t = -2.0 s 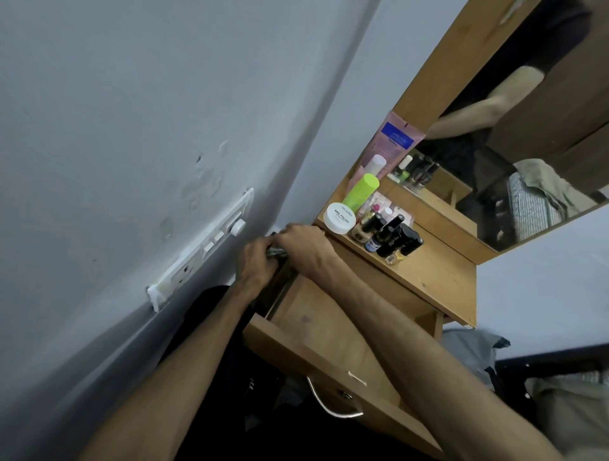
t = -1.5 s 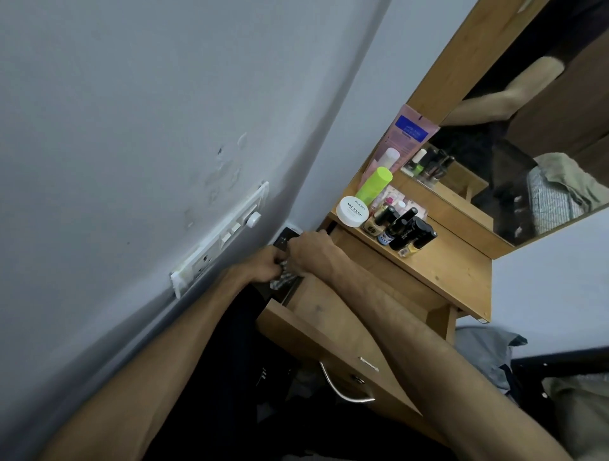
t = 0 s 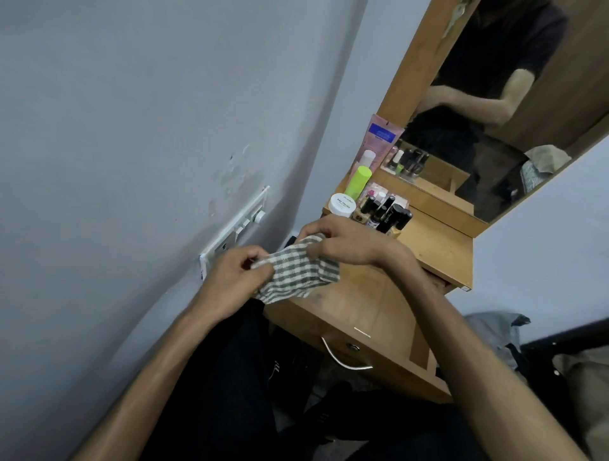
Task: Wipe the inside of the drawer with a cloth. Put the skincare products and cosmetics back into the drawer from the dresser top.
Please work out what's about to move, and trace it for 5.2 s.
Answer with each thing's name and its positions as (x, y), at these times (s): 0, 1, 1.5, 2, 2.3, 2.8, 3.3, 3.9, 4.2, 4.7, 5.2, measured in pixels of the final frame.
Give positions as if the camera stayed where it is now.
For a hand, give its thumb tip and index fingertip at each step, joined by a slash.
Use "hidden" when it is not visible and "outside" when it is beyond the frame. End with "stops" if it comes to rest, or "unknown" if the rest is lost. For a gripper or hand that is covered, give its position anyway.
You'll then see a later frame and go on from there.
green checked cloth: (297, 271) (370, 306) (469, 242) (482, 238) (463, 253) (460, 249) (453, 237) (458, 241) (458, 248) stops
left hand: (271, 270)/(277, 275) (374, 277)/(366, 262) (462, 220)/(470, 193) (488, 221)/(490, 207) (466, 245)/(472, 232) (457, 240)/(465, 228) (451, 254)/(457, 234) (416, 272)/(425, 265) (351, 271)/(357, 271) (379, 199)/(382, 191) (375, 204)/(373, 196)
right hand: (308, 250)/(300, 255) (405, 299)/(400, 296) (503, 247)/(505, 240) (497, 236)/(497, 233) (479, 258)/(476, 264) (477, 251)/(486, 248) (458, 248)/(461, 237) (457, 247)/(463, 240) (417, 267)/(417, 259) (412, 210)/(419, 208) (412, 214)/(416, 213)

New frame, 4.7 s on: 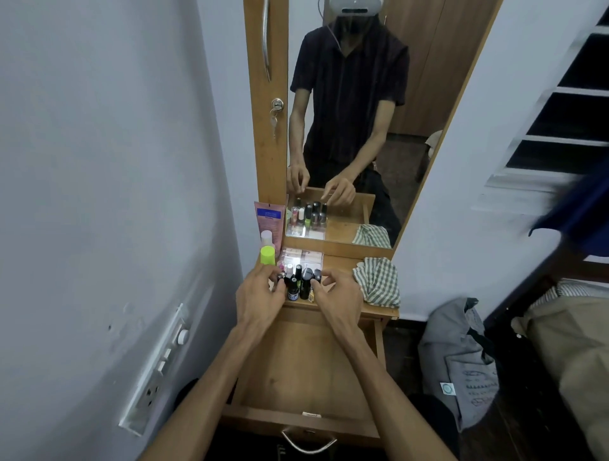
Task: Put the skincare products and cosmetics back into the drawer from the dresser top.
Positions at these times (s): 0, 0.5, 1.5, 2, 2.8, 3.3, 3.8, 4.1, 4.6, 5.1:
beige nail polish with black cap: (281, 283) (281, 280) (261, 317) (259, 315) (266, 313) (268, 314) hidden hidden hidden (268, 315)
gold nail polish with black cap: (315, 288) (316, 289) (283, 321) (276, 316) stops
lime nail polish with black cap: hidden hidden (298, 274) (298, 274) (298, 274) (298, 274) (299, 272) (299, 271) (302, 247) (297, 301)
left hand: (281, 282)/(281, 272) (281, 284)/(279, 276) (273, 316)/(265, 319) (272, 312)/(263, 318) (266, 318)/(265, 309) (266, 319)/(265, 310) (270, 296)/(271, 295) (287, 287)/(287, 281) (283, 290)/(284, 284) (264, 321)/(265, 318)
right hand: (314, 279)/(320, 272) (315, 280)/(321, 275) (282, 322)/(281, 318) (281, 316)/(278, 309) (279, 323)/(278, 314) (284, 323)/(282, 315) (299, 264)/(305, 256) (296, 269)/(301, 263) (304, 236)/(308, 234) (297, 287)/(299, 283)

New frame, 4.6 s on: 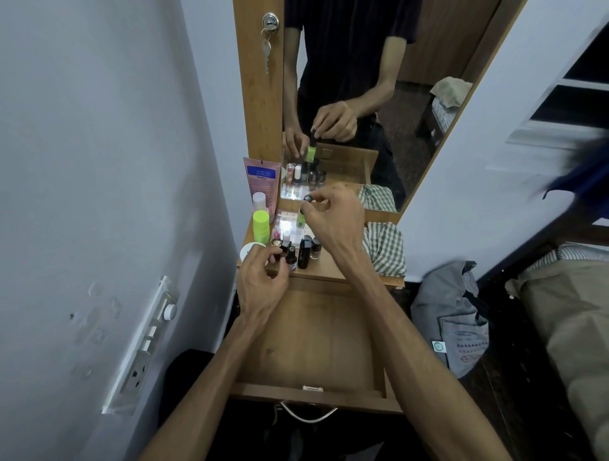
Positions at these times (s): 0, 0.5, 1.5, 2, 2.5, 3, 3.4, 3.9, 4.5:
lime nail polish with black cap: (303, 213) (297, 275) (279, 288) stops
dark blue nail polish with label: (291, 259) (291, 259) (291, 259) (291, 259) (292, 251) (293, 255) (280, 298) (283, 308) (283, 306)
tall black nail polish: (304, 255) (304, 255) (304, 255) (304, 255) (306, 247) (308, 249) (306, 291) (293, 289) (291, 287)
left hand: (281, 261)/(281, 254) (259, 293)/(261, 290) (258, 302)/(260, 296) (259, 298)/(260, 294) (294, 254)/(289, 242) (297, 258)/(292, 256) (287, 302)/(281, 296) (290, 310)/(284, 308) (288, 310)/(284, 307)
right hand: (305, 200)/(309, 198) (299, 260)/(300, 255) (278, 288)/(280, 283) (294, 278)/(295, 275) (302, 248)/(310, 241) (303, 252)/(311, 245) (304, 288)/(311, 283) (290, 290)/(294, 282) (294, 298)/(295, 288)

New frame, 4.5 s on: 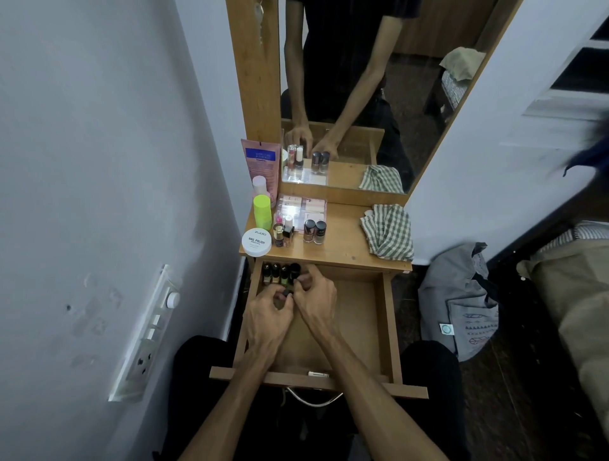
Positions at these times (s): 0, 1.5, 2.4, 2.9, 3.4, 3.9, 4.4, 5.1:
mauve nail polish with grey cap: (309, 231) (309, 231) (312, 227) (315, 243) (306, 288) stops
taupe nail polish with grey cap: (320, 232) (320, 232) (320, 227) (325, 241) (316, 280) (311, 276) (305, 275) (305, 273)
left hand: (292, 296)/(288, 294) (283, 301)/(288, 296) (312, 230)/(307, 224) (317, 245)/(311, 237) (315, 287)/(303, 285) (308, 288)/(299, 284) (307, 290)/(297, 283) (292, 300)/(289, 295)
right hand: (298, 284)/(298, 273) (301, 298)/(299, 286) (320, 233)/(324, 215) (324, 246)/(327, 234) (315, 287)/(318, 274) (310, 282)/(310, 273) (309, 290)/(307, 282) (306, 296)/(307, 287)

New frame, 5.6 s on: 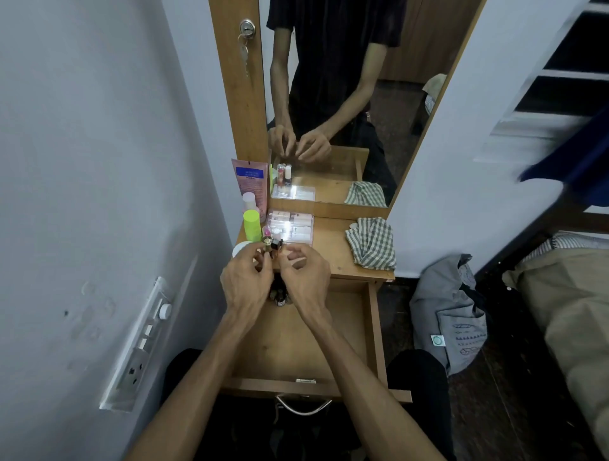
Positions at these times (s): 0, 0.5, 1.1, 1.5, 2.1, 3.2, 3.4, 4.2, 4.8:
small nail polish with gold cap: (268, 244) (269, 245) (280, 258) (301, 296) stops
small nail polish with square black cap: (276, 247) (277, 245) (307, 274) (316, 288) (303, 287) (301, 284) hidden hidden hidden
small pink bottle: (267, 233) (267, 233) (267, 233) (267, 233) (267, 233) (267, 233) (267, 233) (280, 248) (309, 298)
dark nail polish with white cap: (278, 238) (278, 238) (278, 238) (278, 238) (278, 238) (278, 238) (278, 238) (293, 243) (326, 284)
left hand: (266, 253)/(264, 247) (269, 250)/(267, 238) (284, 259)/(278, 246) (306, 302)/(299, 292) (301, 300)/(295, 289) (285, 294)/(285, 288) (274, 269)/(274, 265) (283, 251)/(276, 249) (312, 301)/(307, 300)
right hand: (281, 254)/(284, 249) (274, 249)/(277, 246) (305, 276)/(309, 273) (314, 290)/(317, 285) (309, 302)/(306, 290) (313, 293)/(309, 286) (300, 269)/(298, 262) (290, 247)/(292, 240) (323, 287)/(325, 283)

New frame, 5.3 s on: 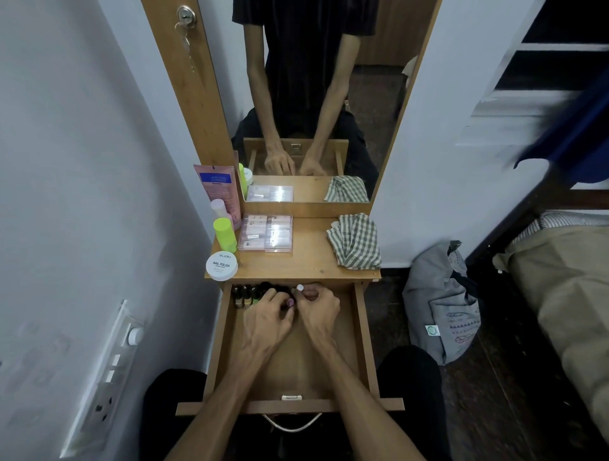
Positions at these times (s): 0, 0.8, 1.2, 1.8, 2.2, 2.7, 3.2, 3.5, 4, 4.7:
neon green bottle: (225, 235) (225, 235) (225, 235) (225, 235) (228, 231) (230, 232) (247, 224) (267, 272) (252, 316) (237, 311)
pink bottle with lilac cap: (220, 210) (220, 210) (220, 210) (220, 210) (219, 207) (221, 209) (214, 209) (227, 263) (235, 316) (232, 346)
left hand: (291, 308)/(287, 304) (292, 305)/(288, 296) (275, 310)/(273, 300) (219, 268)/(217, 264) (219, 208)/(210, 200) (220, 207)/(212, 203) (213, 202)/(200, 193) (225, 258)/(216, 243) (238, 319)/(234, 311) (227, 334)/(225, 327)
right hand: (294, 289)/(298, 290) (293, 309)/(293, 299) (298, 312)/(296, 302) (263, 270)/(261, 266) (218, 236)/(228, 227) (220, 231)/(231, 226) (239, 221)/(252, 212) (261, 269)/(273, 260) (240, 322)/(252, 315) (229, 318)/(238, 308)

